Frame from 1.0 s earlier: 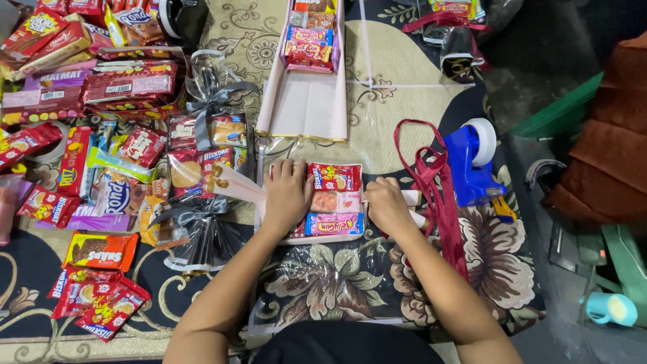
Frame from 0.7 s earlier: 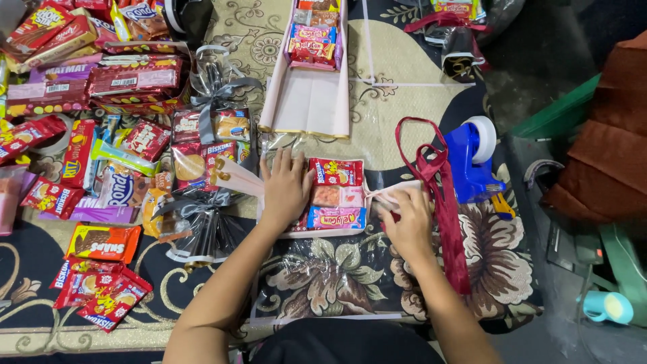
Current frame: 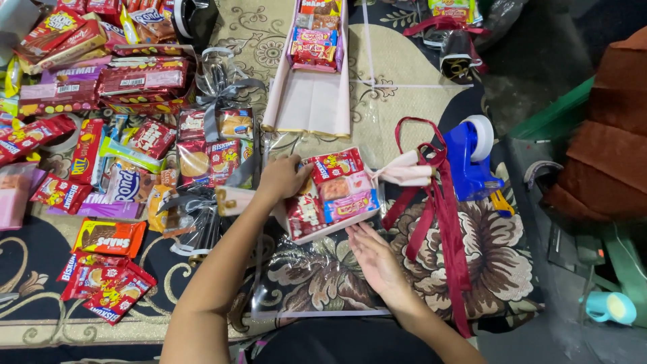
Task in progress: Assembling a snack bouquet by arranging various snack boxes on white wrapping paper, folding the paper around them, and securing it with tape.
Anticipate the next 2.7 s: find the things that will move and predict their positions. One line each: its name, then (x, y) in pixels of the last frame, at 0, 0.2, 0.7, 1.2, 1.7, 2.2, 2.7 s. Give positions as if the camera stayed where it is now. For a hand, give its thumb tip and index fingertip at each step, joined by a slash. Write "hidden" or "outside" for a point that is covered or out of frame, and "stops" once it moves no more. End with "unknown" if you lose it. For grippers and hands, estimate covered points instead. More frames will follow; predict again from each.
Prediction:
snack bouquet wrapped in pale pink paper: (326, 194) (340, 191) (364, 201) (382, 197) (388, 165) (352, 188) (345, 185)
clear cellophane sheet with pale border: (341, 231) (341, 231) (341, 231) (340, 225) (345, 220) stops
left hand: (312, 164)/(301, 163) (320, 183)/(301, 177) (299, 192)/(296, 192) (282, 215)/(254, 198) (299, 223)/(299, 226) (294, 224)/(296, 232) (290, 217)/(281, 192)
right hand: (356, 236)/(357, 222) (356, 231)/(362, 211) (387, 212)/(383, 208) (409, 200)/(408, 194) (387, 176)/(405, 143) (312, 211)/(313, 174) (362, 190)/(380, 168)

